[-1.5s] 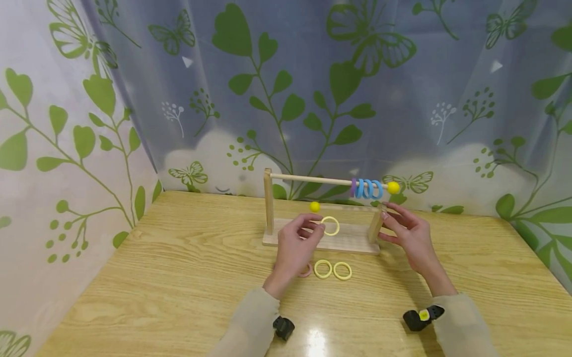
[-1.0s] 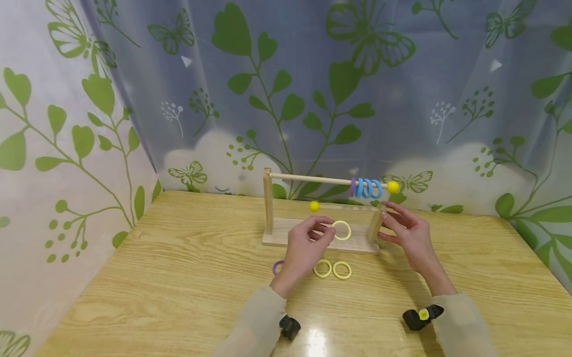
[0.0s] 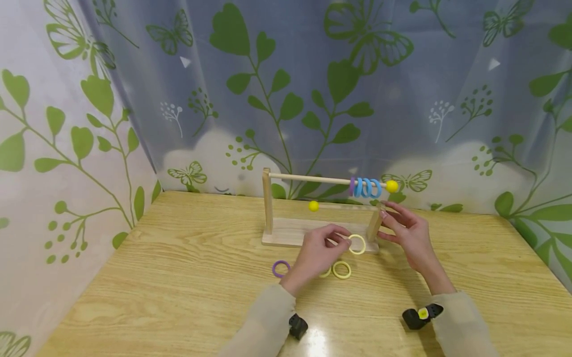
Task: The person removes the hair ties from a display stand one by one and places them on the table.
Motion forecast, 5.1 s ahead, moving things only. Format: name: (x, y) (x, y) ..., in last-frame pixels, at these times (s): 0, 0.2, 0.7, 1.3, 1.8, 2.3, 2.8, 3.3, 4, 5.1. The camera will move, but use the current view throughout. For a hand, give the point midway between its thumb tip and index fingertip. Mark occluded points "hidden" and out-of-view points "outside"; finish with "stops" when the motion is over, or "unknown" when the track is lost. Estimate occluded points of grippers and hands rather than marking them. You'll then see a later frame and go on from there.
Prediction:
yellow hair tie: (357, 244) (360, 250) (363, 257) (363, 265) (363, 269) stops
left hand: (348, 236) (352, 241) (354, 248) (356, 254) (355, 257) (355, 257) (350, 251) (339, 239) (321, 221) (284, 189)

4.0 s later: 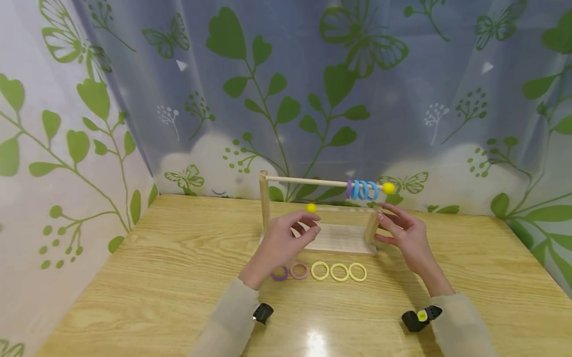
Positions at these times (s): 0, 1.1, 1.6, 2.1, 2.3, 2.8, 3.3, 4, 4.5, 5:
left hand: (318, 223) (281, 192) (265, 178) (264, 174) stops
right hand: (374, 209) (374, 208) (374, 209) (376, 208) (377, 208) (380, 206) (378, 202) (371, 196) stops

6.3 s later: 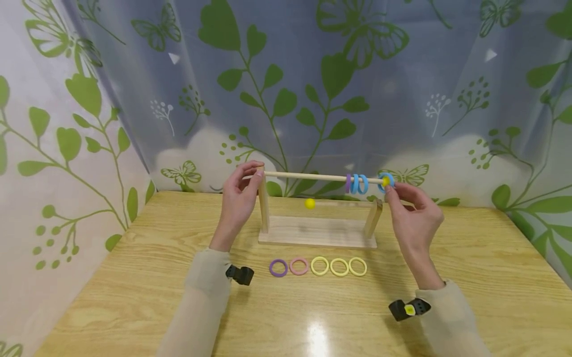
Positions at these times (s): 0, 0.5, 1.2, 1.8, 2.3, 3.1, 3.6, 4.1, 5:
blue hair tie: (386, 181) (391, 181) (403, 186) (402, 197) (393, 207) (379, 217) (366, 222) (353, 229) (332, 240)
right hand: (385, 185) (388, 185) (401, 189) (403, 198) (395, 207) (381, 216) (368, 219) (357, 226) (336, 235)

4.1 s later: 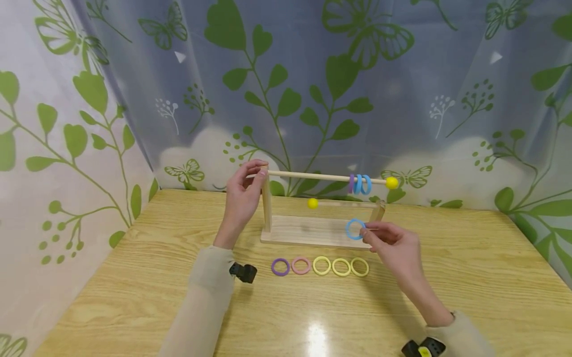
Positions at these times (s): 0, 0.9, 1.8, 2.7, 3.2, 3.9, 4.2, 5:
blue hair tie: (356, 229) (334, 240) (314, 258) (299, 276) (295, 285) stops
right hand: (359, 226) (339, 235) (319, 251) (304, 267) (300, 274) (296, 274) (296, 273) (302, 263)

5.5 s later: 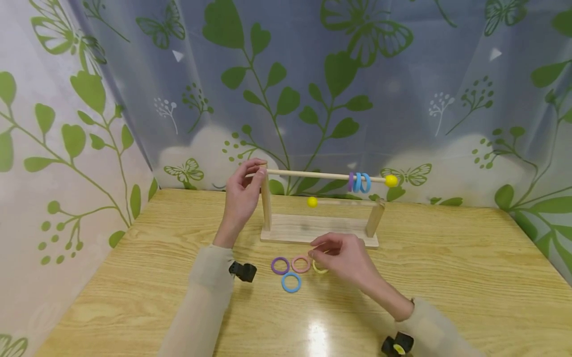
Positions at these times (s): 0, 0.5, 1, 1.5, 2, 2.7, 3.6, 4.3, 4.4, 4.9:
right hand: (310, 247) (317, 237) (326, 226) (339, 214) (352, 204) (365, 193) (364, 187) (364, 187) (364, 187) (368, 185)

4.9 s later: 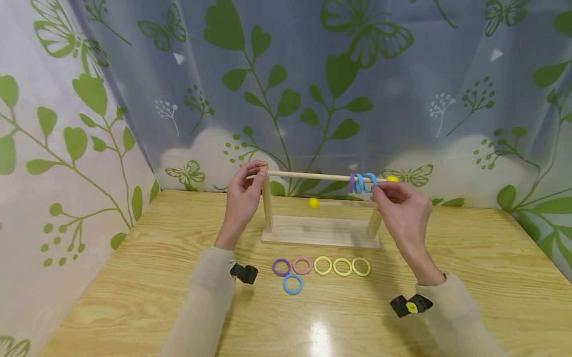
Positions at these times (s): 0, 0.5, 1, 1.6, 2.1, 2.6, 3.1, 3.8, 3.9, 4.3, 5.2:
blue hair tie: (370, 182) (376, 181) (383, 182) (387, 181) (393, 181) (399, 183) (402, 191) (399, 202) (398, 204) (391, 210) (376, 224)
right hand: (369, 186) (376, 184) (382, 185) (387, 184) (392, 184) (396, 187) (399, 194) (397, 204) (396, 204) (393, 209) (378, 221)

